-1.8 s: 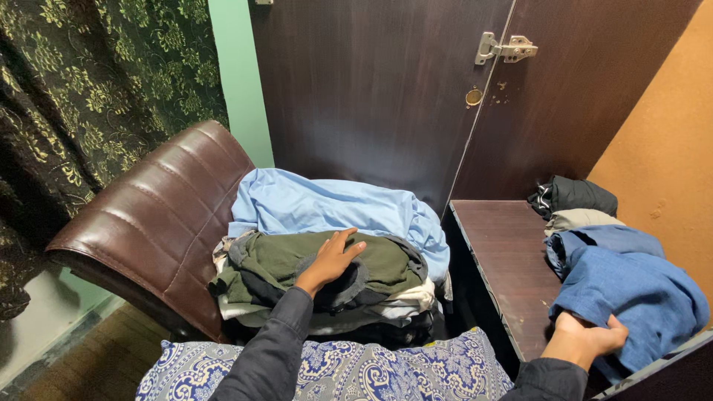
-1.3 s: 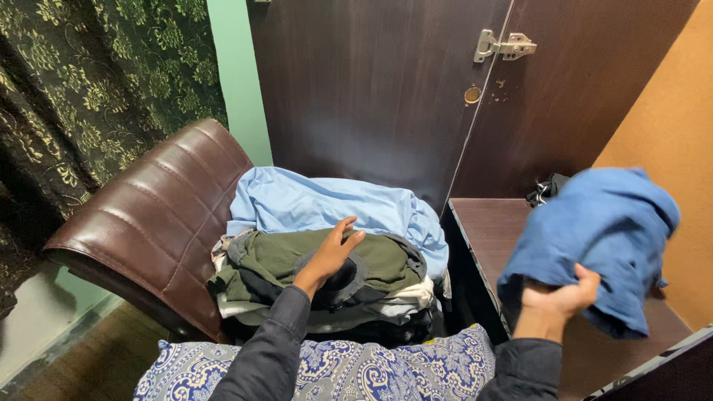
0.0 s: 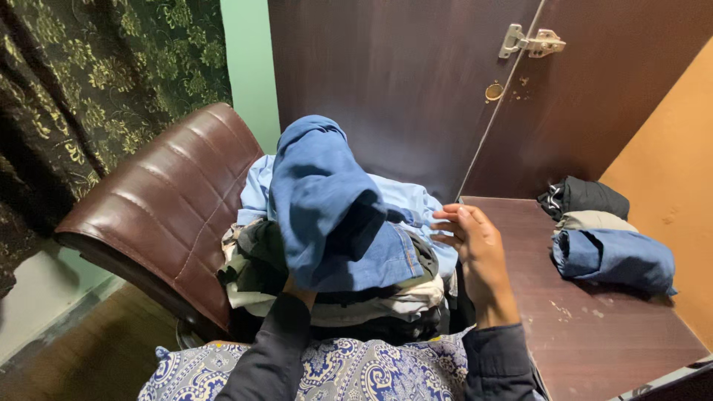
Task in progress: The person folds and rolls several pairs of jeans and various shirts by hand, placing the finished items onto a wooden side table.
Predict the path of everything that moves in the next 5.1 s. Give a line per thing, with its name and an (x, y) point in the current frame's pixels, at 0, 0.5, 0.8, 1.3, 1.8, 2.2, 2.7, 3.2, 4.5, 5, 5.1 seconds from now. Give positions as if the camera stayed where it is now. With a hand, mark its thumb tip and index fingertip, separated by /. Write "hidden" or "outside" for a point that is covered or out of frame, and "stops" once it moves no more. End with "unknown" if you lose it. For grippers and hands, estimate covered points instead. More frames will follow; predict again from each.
medium blue jeans: (329, 212) (403, 224) (419, 238) (406, 255) (399, 236) (402, 247) (346, 247) (346, 265) (329, 257) (332, 275) (336, 276)
left hand: (300, 217)/(323, 214) (348, 204)/(361, 197) (366, 208)/(367, 193) (345, 206)/(350, 195) (330, 194)/(324, 213) (331, 193)/(312, 210) (263, 194)/(257, 188) (358, 248)/(345, 223) (399, 255)/(396, 223) (351, 258)/(353, 248) (345, 235)/(345, 217)
right hand: (463, 212)/(443, 213) (421, 225)/(399, 219) (437, 232)/(413, 227) (424, 246)/(404, 242) (459, 244)/(437, 238) (459, 241)/(440, 236) (442, 231)/(457, 220) (458, 241)/(443, 248) (359, 272)/(385, 233) (409, 249)/(406, 236) (424, 243)/(417, 233)

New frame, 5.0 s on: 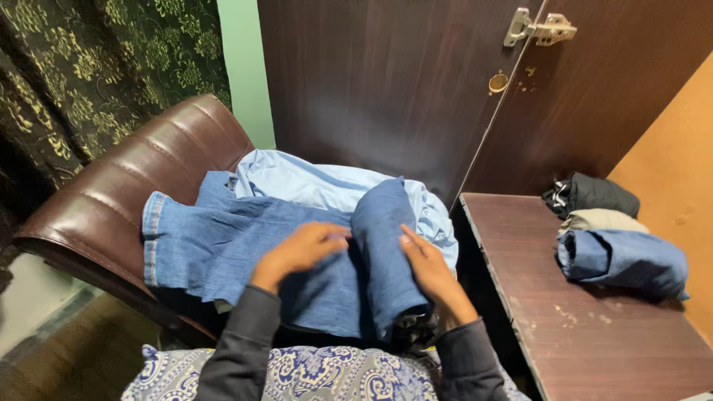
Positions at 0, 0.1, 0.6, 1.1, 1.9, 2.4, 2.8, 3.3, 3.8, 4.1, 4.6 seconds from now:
medium blue jeans: (323, 267) (326, 268) (307, 238) (283, 239) (273, 238) (252, 219) (297, 227) (299, 242) (304, 240) (290, 243) (318, 211)
left hand: (343, 249)/(345, 238) (334, 226)/(336, 207) (364, 249)/(361, 209) (294, 205)/(261, 172) (252, 218)/(245, 194) (255, 184)/(272, 173) (332, 191)/(318, 166) (359, 249)/(363, 235) (372, 222)/(368, 194) (340, 197)/(350, 196) (246, 176)/(254, 171)
right hand: (402, 240)/(400, 226) (418, 233)/(412, 223) (397, 243)/(402, 266) (304, 290)/(285, 271) (291, 262)/(299, 249) (253, 212)/(267, 163) (368, 213)/(362, 207) (420, 204)/(429, 186) (397, 211)/(395, 199) (335, 230)/(405, 182) (420, 205)/(459, 167)

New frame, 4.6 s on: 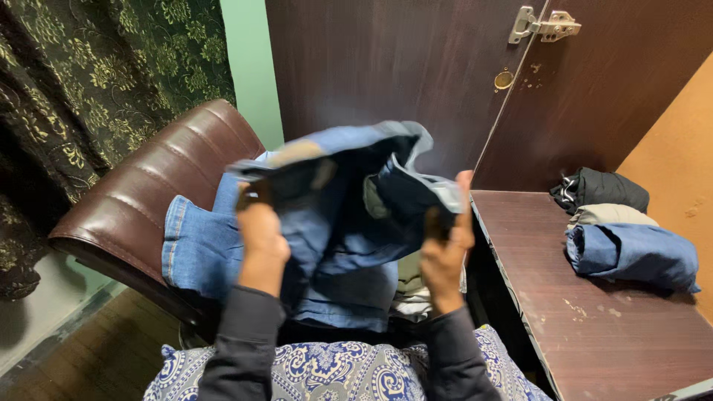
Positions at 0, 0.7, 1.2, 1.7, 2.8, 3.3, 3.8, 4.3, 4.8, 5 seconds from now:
medium blue jeans: (329, 217) (351, 256) (341, 272) (331, 267) (337, 282) (334, 274) (338, 278) (337, 271) (339, 273) (330, 276)
left hand: (258, 182)/(266, 177) (237, 185)/(227, 190) (248, 214)/(250, 211) (255, 223)/(260, 205) (347, 276)/(330, 228) (328, 236)/(319, 218) (331, 242)/(330, 224) (330, 226)/(331, 211) (325, 231)/(322, 211) (341, 240)/(322, 222)
right hand: (431, 212)/(471, 176) (494, 208)/(492, 207) (448, 253)/(473, 236) (461, 246)/(448, 219) (371, 279)/(392, 235) (411, 247)/(421, 231) (412, 271)/(405, 233) (401, 257)/(408, 238) (394, 237)/(412, 219) (361, 254)/(391, 225)

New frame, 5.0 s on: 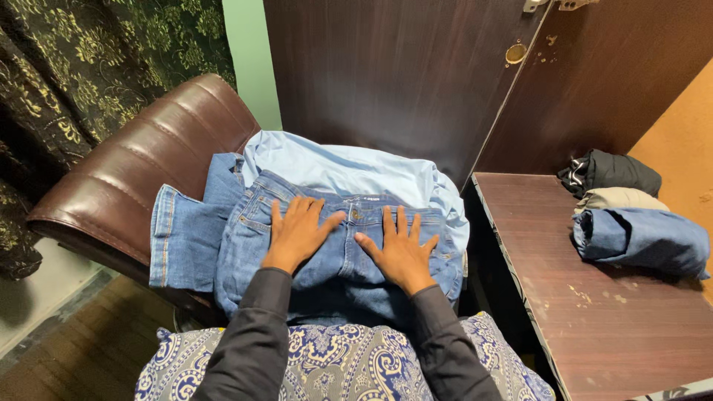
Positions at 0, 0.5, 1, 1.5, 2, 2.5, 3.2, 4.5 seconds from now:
dark faded blue jeans: (641, 239) (641, 239) (641, 239) (641, 239) (641, 239) (633, 239) (540, 118) (328, 196)
left hand: (340, 220)/(321, 202) (354, 244)/(320, 194) (353, 238)/(318, 191) (357, 219)/(342, 187) (380, 244)/(378, 213) (379, 246)/(378, 214) (354, 206)/(351, 180) (302, 197)/(299, 176)
right hand: (361, 235)/(393, 205) (359, 243)/(395, 206) (360, 241)/(394, 206) (381, 232)/(400, 209) (589, 233)/(545, 241) (624, 247)/(605, 243) (550, 149)/(556, 143) (374, 208)/(359, 214)

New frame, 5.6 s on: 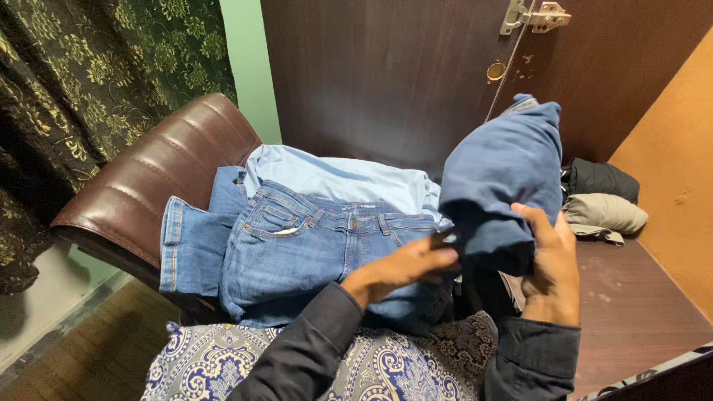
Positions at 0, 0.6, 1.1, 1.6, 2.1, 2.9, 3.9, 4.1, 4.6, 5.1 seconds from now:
dark faded blue jeans: (501, 184) (355, 234) (338, 238) (313, 244) (300, 244) (359, 224) (368, 240) (363, 238) (348, 244) (365, 238)
left hand: (447, 256)/(454, 242) (339, 201)/(312, 177) (299, 209)/(286, 190) (273, 235)/(223, 177) (242, 216)/(219, 187) (343, 195)/(331, 176) (340, 198)/(342, 185) (318, 194)/(311, 173) (309, 193)/(305, 184) (364, 203)/(372, 181)
right hand: (521, 208)/(528, 191) (334, 249)/(337, 230) (325, 244)/(329, 237) (309, 270)/(306, 248) (309, 266)/(307, 246) (392, 227)/(387, 209) (388, 240)/(398, 205) (303, 304)/(292, 273) (355, 251)/(363, 234) (368, 222)/(389, 192)

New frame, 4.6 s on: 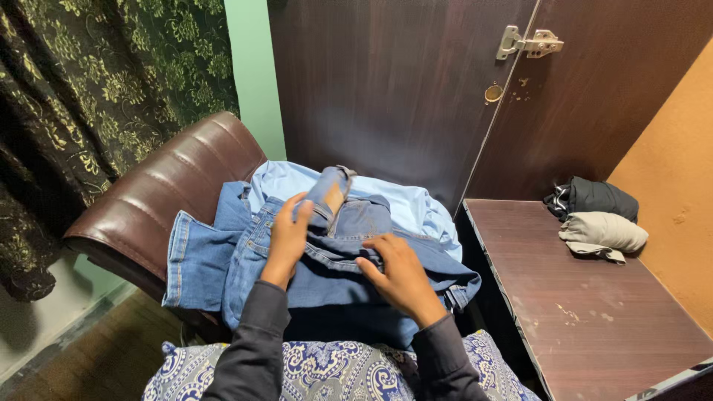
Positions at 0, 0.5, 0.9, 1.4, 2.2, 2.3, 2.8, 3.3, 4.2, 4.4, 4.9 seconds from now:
dark faded blue jeans: (351, 256) (368, 249) (366, 252) (389, 243) (345, 280) (347, 279) (339, 246) (339, 265) (337, 264) (340, 267) (346, 261)
left hand: (313, 206)/(308, 197) (367, 215)/(375, 194) (366, 240)/(373, 208) (291, 191)/(305, 189) (261, 241)/(241, 246) (254, 241)/(232, 259) (221, 183)/(223, 184) (250, 236)/(226, 229) (246, 248)/(233, 235) (247, 227)/(222, 236) (257, 230)/(229, 231)
right hand: (358, 263)/(365, 246) (371, 234)/(391, 205) (354, 253)/(380, 202) (494, 221)/(490, 222) (429, 254)/(453, 251) (437, 266)/(460, 256) (464, 232)/(472, 217) (416, 238)/(438, 245) (454, 262)/(460, 257) (458, 268)/(453, 277) (442, 235)/(464, 231)

